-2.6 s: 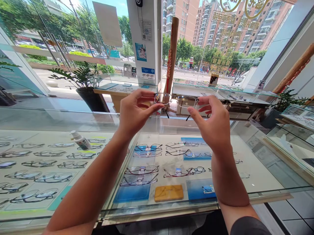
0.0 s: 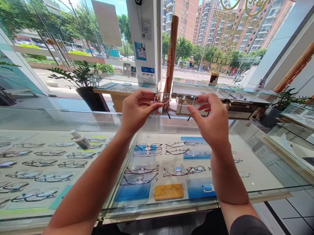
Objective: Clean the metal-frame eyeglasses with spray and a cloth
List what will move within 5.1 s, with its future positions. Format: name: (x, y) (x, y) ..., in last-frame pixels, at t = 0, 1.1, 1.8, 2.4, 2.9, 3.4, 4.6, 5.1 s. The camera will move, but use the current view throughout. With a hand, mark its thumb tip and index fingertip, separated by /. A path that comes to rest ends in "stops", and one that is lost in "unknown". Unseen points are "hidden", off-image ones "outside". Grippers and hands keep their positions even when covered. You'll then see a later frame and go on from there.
metal-frame eyeglasses: (176, 99) (167, 93) (170, 102) (170, 104) (171, 108) (173, 109) (189, 146) (187, 152)
left hand: (165, 105)/(155, 96) (162, 104)/(140, 87) (165, 107)/(151, 89) (172, 112)/(160, 93) (176, 119)/(166, 98) (177, 121)/(167, 96) (185, 150)/(182, 151) (182, 156)/(180, 159)
right hand: (189, 106)/(195, 101) (193, 100)/(190, 95) (190, 99)/(185, 101) (184, 108)/(182, 106) (180, 112)/(180, 116) (179, 115)/(178, 118) (199, 152)/(197, 156) (207, 137)/(206, 143)

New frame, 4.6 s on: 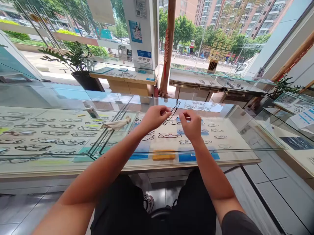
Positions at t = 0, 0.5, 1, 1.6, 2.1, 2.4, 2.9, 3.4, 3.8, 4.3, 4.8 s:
metal-frame eyeglasses: (174, 111) (176, 122) (177, 123) (176, 120) (174, 116) (165, 107) (159, 104) (160, 104) (161, 105) stops
left hand: (172, 114)/(170, 116) (171, 124)/(170, 126) (171, 127)/(169, 129) (170, 122)/(170, 123) (173, 118)/(170, 119) (167, 105)/(164, 108) (160, 101)/(158, 105) (162, 104)/(159, 107) stops
right hand: (181, 113)/(179, 118) (193, 111)/(192, 116) (193, 110)/(191, 116) (193, 110)/(191, 118) (192, 109)/(191, 117) (191, 110)/(190, 119) (178, 107)/(177, 115) (170, 103)/(172, 105) (167, 111)/(172, 105) (165, 109)/(172, 107) (166, 108)/(171, 109)

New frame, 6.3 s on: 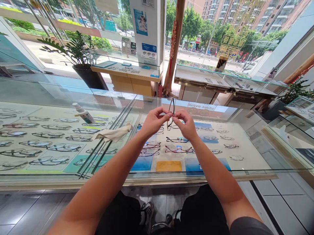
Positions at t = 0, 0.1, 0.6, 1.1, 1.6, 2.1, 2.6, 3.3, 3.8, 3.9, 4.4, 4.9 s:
metal-frame eyeglasses: (172, 114) (172, 114) (173, 114) (172, 113) (171, 113) (167, 111) (171, 112) (169, 112) (161, 106) (159, 105) (161, 107) (172, 111)
left hand: (175, 116)/(169, 117) (175, 116)/(169, 117) (175, 118)/(170, 118) (174, 116)/(169, 117) (172, 114)/(168, 115) (169, 111)/(165, 114) (172, 114)/(168, 117) (170, 111)/(165, 113) (160, 101)/(155, 105) (157, 100)/(153, 104) (161, 103)/(157, 107) (175, 118)/(170, 117)
right hand: (173, 118)/(174, 121) (172, 118)/(175, 121) (173, 119)/(176, 122) (176, 117)/(177, 120) (177, 117)/(178, 120) (194, 106)/(193, 108) (177, 119)/(175, 113) (177, 117)/(175, 112) (175, 115)/(177, 114) (174, 116)/(177, 115) (173, 118)/(175, 117) (167, 122)/(167, 118)

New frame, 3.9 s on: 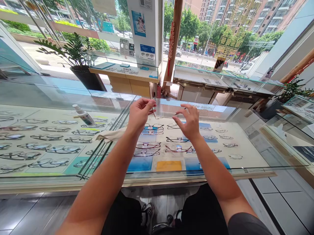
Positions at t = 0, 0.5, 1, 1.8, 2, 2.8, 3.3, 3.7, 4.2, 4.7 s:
metal-frame eyeglasses: (158, 105) (160, 108) (172, 112) (180, 113) (180, 112) (183, 110) (177, 113) (173, 118) (181, 112) (182, 113)
small white spray bottle: hidden hidden hidden hidden hidden (139, 102) (155, 111) (160, 115) (160, 117) (152, 106)
left hand: (156, 100)/(152, 104) (161, 104)/(156, 107) (175, 118)/(170, 117) (107, 102)/(97, 93) (92, 114)/(62, 104) (129, 82)/(143, 106) (157, 101)/(160, 116) (164, 107)/(162, 119) (169, 112)/(162, 123) (159, 104)/(156, 112)
right hand: (173, 116)/(176, 115) (172, 118)/(174, 117) (166, 122)/(167, 118) (175, 118)/(172, 115) (176, 117)/(173, 115) (180, 114)/(176, 114) (173, 118)/(167, 121) (170, 122)/(164, 126) (179, 114)/(171, 116) (181, 112)/(174, 113)

